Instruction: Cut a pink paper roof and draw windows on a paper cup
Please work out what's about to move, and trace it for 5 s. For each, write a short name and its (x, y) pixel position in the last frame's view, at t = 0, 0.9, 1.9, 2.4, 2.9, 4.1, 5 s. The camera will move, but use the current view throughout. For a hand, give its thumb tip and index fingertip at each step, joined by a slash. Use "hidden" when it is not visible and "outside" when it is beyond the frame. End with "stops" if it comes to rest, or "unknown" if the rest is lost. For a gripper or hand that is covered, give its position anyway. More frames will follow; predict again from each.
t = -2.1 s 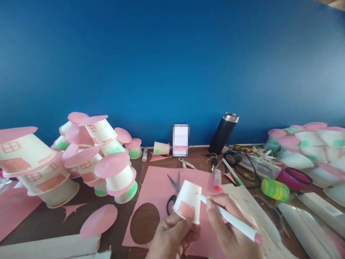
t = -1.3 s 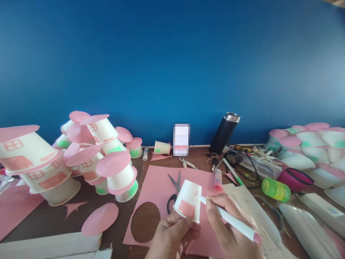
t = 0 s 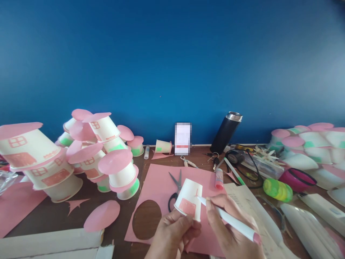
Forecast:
white marker with pink end: (229, 219) (230, 220) (237, 220) stops
right hand: (209, 205)/(208, 211) (210, 208)/(209, 212) (216, 204)/(213, 204) stops

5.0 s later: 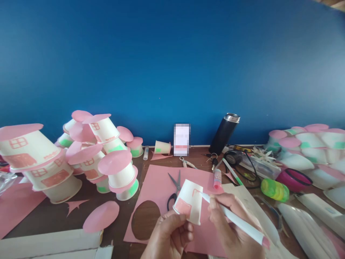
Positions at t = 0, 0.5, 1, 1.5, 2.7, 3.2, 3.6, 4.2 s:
white marker with pink end: (235, 219) (235, 218) (234, 218) (234, 218) (235, 219) (235, 219) (248, 219) (216, 195)
left hand: (188, 213)/(189, 218) (187, 213)/(186, 219) (186, 213)/(185, 219) (184, 213)/(185, 218) (181, 212)/(182, 213) (181, 211)/(181, 212) (180, 211)/(180, 211) (184, 213)/(183, 214)
right hand: (213, 203)/(211, 204) (213, 203)/(211, 205) (213, 204)/(211, 206) (212, 204)/(211, 207) (213, 204)/(211, 206) (213, 204)/(211, 206) (226, 199)/(220, 191) (208, 185)/(196, 181)

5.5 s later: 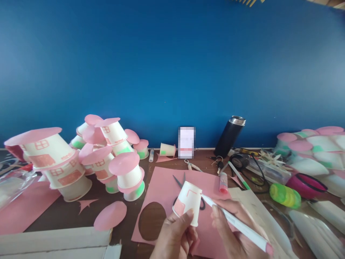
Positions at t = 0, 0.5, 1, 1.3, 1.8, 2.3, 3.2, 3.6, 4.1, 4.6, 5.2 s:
white marker with pink end: (236, 223) (233, 223) (232, 223) (231, 223) (230, 224) (230, 225) (229, 228) (230, 228) (235, 231) (242, 233) (231, 232)
left hand: (193, 208)/(192, 222) (193, 209)/(193, 219) (193, 209)/(192, 227) (194, 209)/(194, 228) (193, 210)/(193, 228) (192, 210)/(192, 228) (194, 209)/(195, 224) (193, 209)/(193, 226) (193, 209)/(194, 219) (193, 211)/(193, 226) (196, 214)/(197, 232)
right hand: (216, 211)/(213, 204) (215, 212)/(212, 207) (214, 212)/(211, 208) (214, 213)/(210, 208) (213, 214)/(210, 209) (212, 215)/(208, 211) (211, 218)/(207, 213) (211, 218)/(206, 214) (214, 218)/(211, 214) (219, 217)/(215, 213) (210, 221)/(207, 214)

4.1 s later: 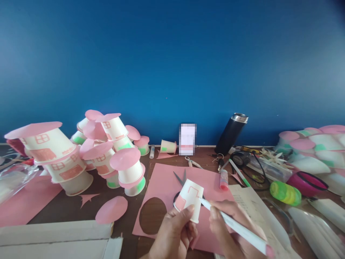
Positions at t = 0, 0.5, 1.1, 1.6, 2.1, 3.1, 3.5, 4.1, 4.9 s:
white marker with pink end: (236, 227) (243, 229) (232, 228) (230, 225) (228, 225) (230, 224) (232, 224) (243, 223) (238, 222)
left hand: (194, 205)/(195, 215) (193, 206)/(194, 221) (197, 209)/(197, 227) (199, 211)/(198, 229) (197, 209)/(197, 229) (195, 206)/(195, 218) (194, 205)/(192, 220) (195, 207)/(193, 220) (196, 209)/(196, 226)
right hand: (215, 213)/(212, 209) (220, 213)/(216, 209) (211, 216)/(208, 210) (210, 214)/(208, 210) (209, 214)/(207, 210) (210, 213)/(208, 210) (211, 214)/(208, 211) (220, 208)/(217, 206) (217, 209)/(215, 207)

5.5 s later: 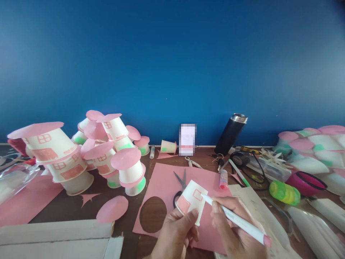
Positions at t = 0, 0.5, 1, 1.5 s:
right hand: (215, 206)/(213, 204) (215, 208)/(213, 206) (213, 210)/(211, 208) (211, 211)/(210, 210)

